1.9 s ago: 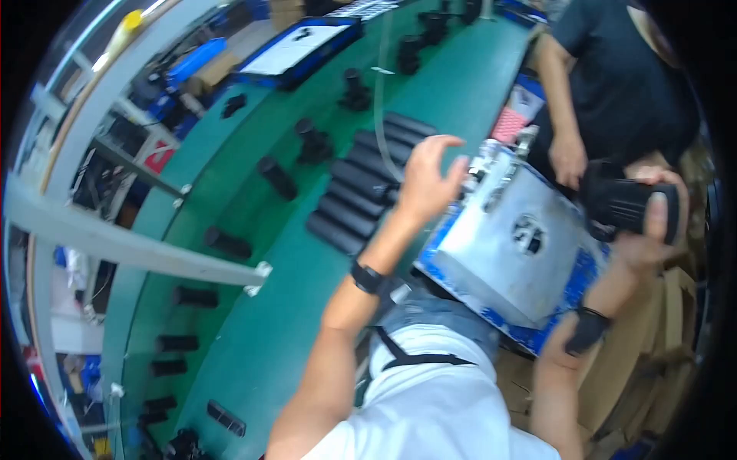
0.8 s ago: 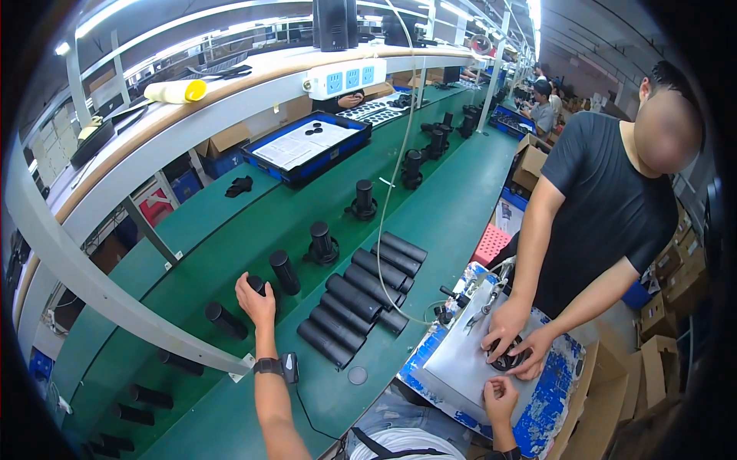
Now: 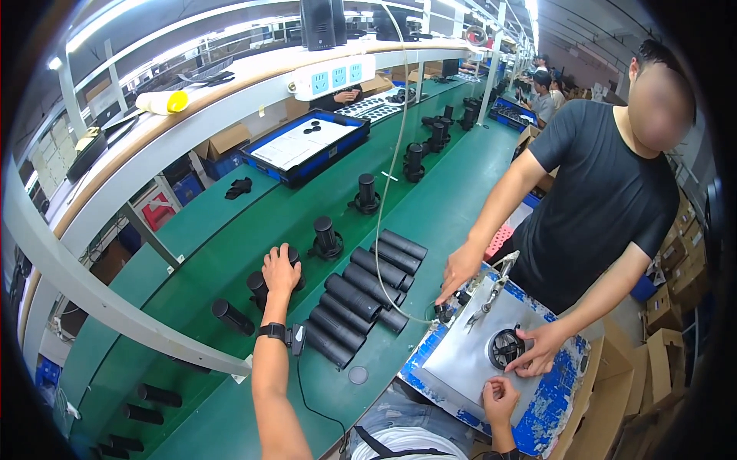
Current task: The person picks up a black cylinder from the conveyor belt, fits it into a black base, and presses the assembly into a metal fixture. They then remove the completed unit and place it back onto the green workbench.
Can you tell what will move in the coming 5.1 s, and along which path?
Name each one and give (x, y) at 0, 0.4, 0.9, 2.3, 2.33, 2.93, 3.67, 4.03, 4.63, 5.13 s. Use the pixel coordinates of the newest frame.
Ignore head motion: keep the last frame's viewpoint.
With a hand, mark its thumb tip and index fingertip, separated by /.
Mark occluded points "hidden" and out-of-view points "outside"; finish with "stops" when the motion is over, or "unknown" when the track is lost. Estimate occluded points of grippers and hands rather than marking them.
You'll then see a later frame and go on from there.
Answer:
black cylinder: (294, 267) (287, 258) (468, 411) (528, 343) (530, 345) (519, 343) (520, 344) (520, 342) (523, 342) (521, 373)
left hand: (298, 266)/(284, 248) (292, 252)/(276, 241) (475, 398)/(489, 376) (469, 367)/(471, 361) (469, 368)/(471, 361) (469, 369)/(473, 360) (469, 288)/(468, 284) (448, 285)/(447, 275) (448, 288)/(444, 285) (475, 377)/(489, 356)
right hand: (489, 385)/(490, 383) (489, 384)/(490, 380) (490, 407)/(455, 394) (532, 337)/(543, 324) (532, 338)/(543, 326) (520, 332)/(531, 325) (517, 341)/(524, 328) (517, 340)/(524, 326) (540, 333)/(547, 318) (552, 391)/(551, 349)

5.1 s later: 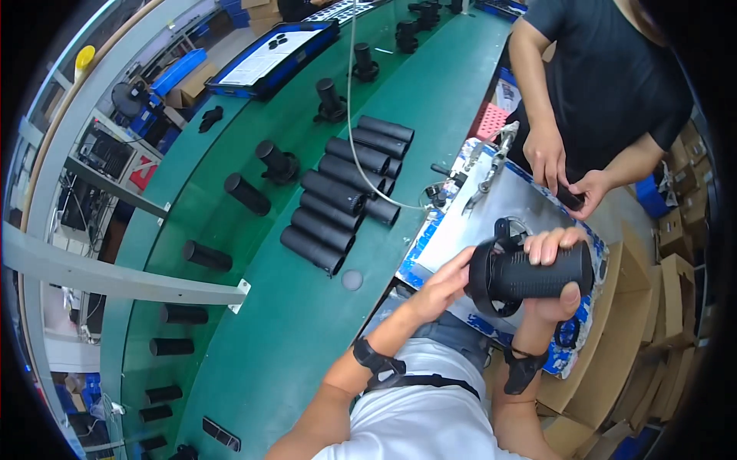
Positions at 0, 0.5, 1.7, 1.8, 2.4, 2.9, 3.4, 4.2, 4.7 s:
black cylinder: (534, 271) (515, 278) (500, 292) (500, 290) (524, 298) (516, 290) stops
left hand: (476, 275)/(493, 248) (484, 308)/(472, 248) (479, 317)/(484, 270) (482, 316)/(487, 271) (499, 322)/(488, 284) (485, 326)/(501, 288) (494, 317)/(487, 271) (485, 326)/(484, 275) (472, 328)/(495, 303)
right hand: (577, 302)/(571, 240) (568, 302)/(565, 246) (549, 275)/(536, 250) (548, 275)/(536, 252) (553, 288)/(550, 258) (558, 275)/(550, 253) (560, 280)/(552, 255) (558, 284)/(550, 251) (562, 274)/(545, 251)

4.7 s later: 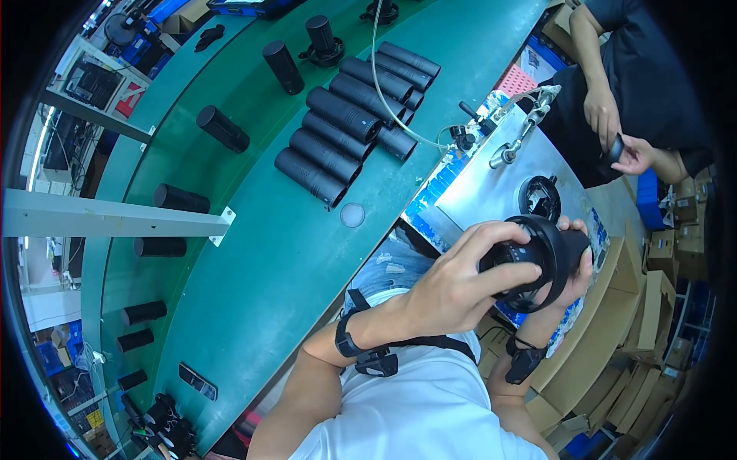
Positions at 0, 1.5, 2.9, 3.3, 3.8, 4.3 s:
black cylinder: (537, 260) (202, 164) (231, 125) stops
black cylinder: (283, 67) (283, 67) (310, 52) (301, 44) (495, 244) (535, 242)
left hand: (497, 292)/(534, 269) (211, 146)/(187, 148) (320, 53)/(305, 38) (311, 41)/(287, 13) (502, 239)/(506, 187) (506, 259)/(508, 220)
right hand: (589, 253)/(575, 224) (499, 253)/(500, 238) (509, 242)/(510, 240) (519, 237)/(521, 233) (487, 261)/(491, 219) (585, 266)/(580, 223)

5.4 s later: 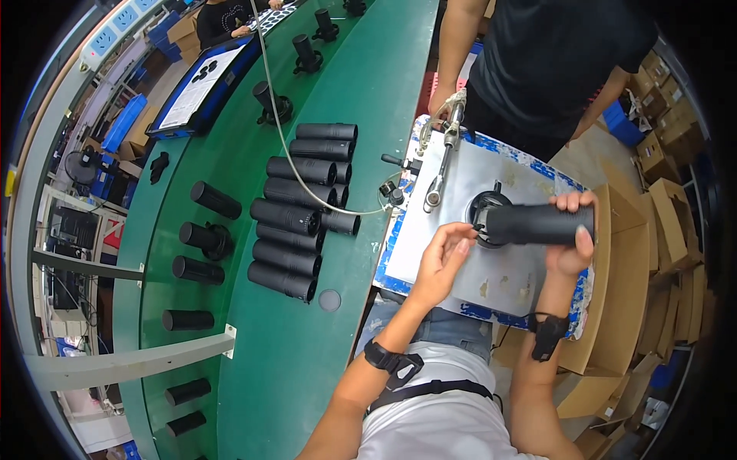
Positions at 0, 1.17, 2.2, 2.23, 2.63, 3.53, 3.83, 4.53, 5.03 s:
black cylinder: (537, 224) (509, 209) (508, 209) (525, 202) (349, 240) (187, 320) (199, 303) stops
left hand: (477, 254)/(476, 229) (425, 215)/(429, 208) (389, 156)/(378, 152) (385, 150)/(373, 142) (355, 289)/(303, 244) (189, 309)/(166, 306) (178, 275)/(161, 267) (256, 146)/(242, 127) (254, 154)/(245, 144)
right hand: (577, 233)/(577, 198) (501, 207)/(507, 187) (526, 197)/(530, 171) (567, 199)/(563, 165) (424, 319)/(417, 216) (464, 265)/(464, 245) (464, 267)/(466, 250) (455, 265)/(458, 253) (447, 269)/(453, 252)

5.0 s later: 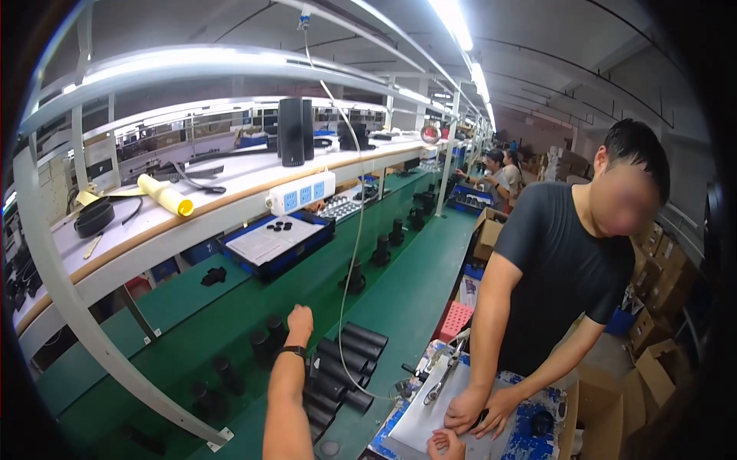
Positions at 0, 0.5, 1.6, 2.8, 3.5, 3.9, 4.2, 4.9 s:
black cylinder: hidden (410, 420) (497, 400) (483, 404) (526, 383) (395, 402) (216, 305) (221, 344)
left hand: (306, 324)/(302, 313) (404, 421)/(418, 385) (433, 421)/(433, 420) (415, 355)/(413, 352) (397, 373)/(396, 362) (402, 419)/(378, 383) (229, 299)/(199, 291) (227, 342)/(206, 335)
right hand: (430, 441)/(438, 430) (450, 433)/(441, 414) (509, 399)/(517, 381) (476, 406)/(481, 392) (539, 374)/(516, 371) (426, 430)/(429, 390) (457, 439)/(459, 421) (453, 446)/(454, 443)

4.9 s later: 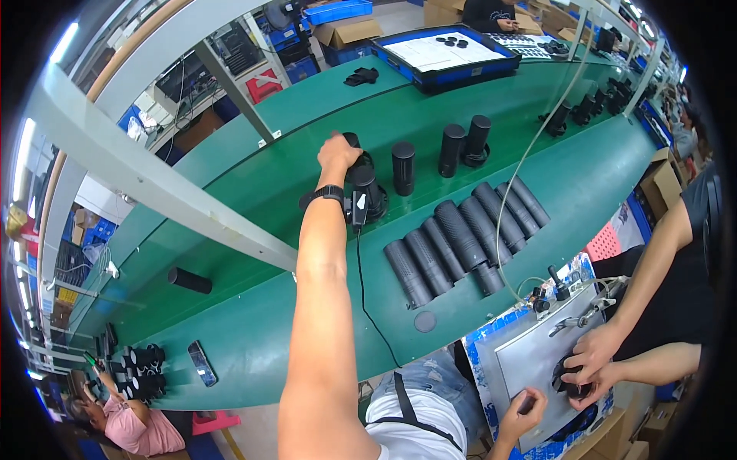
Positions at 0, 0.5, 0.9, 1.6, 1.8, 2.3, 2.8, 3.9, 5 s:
black cylinder: (351, 153) (369, 144) stops
black cylinder: (451, 149) (451, 149) (460, 152) (574, 414) (563, 423) (588, 423) (593, 387) (585, 377) (627, 419)
left hand: (361, 152)/(336, 140) (413, 117)/(396, 91) (470, 141)/(471, 124) (528, 414)/(550, 385) (535, 392)/(523, 423) (527, 392)/(528, 391) (525, 387)/(526, 385) (567, 305)/(567, 302) (592, 363)/(625, 321)
right hand: (526, 396)/(529, 394) (525, 400)/(527, 398) (525, 399)/(526, 396) (590, 421)/(594, 391) (582, 438)/(590, 404) (590, 430)/(611, 413) (599, 378)/(611, 375) (587, 366)/(598, 363) (631, 436)/(656, 397)

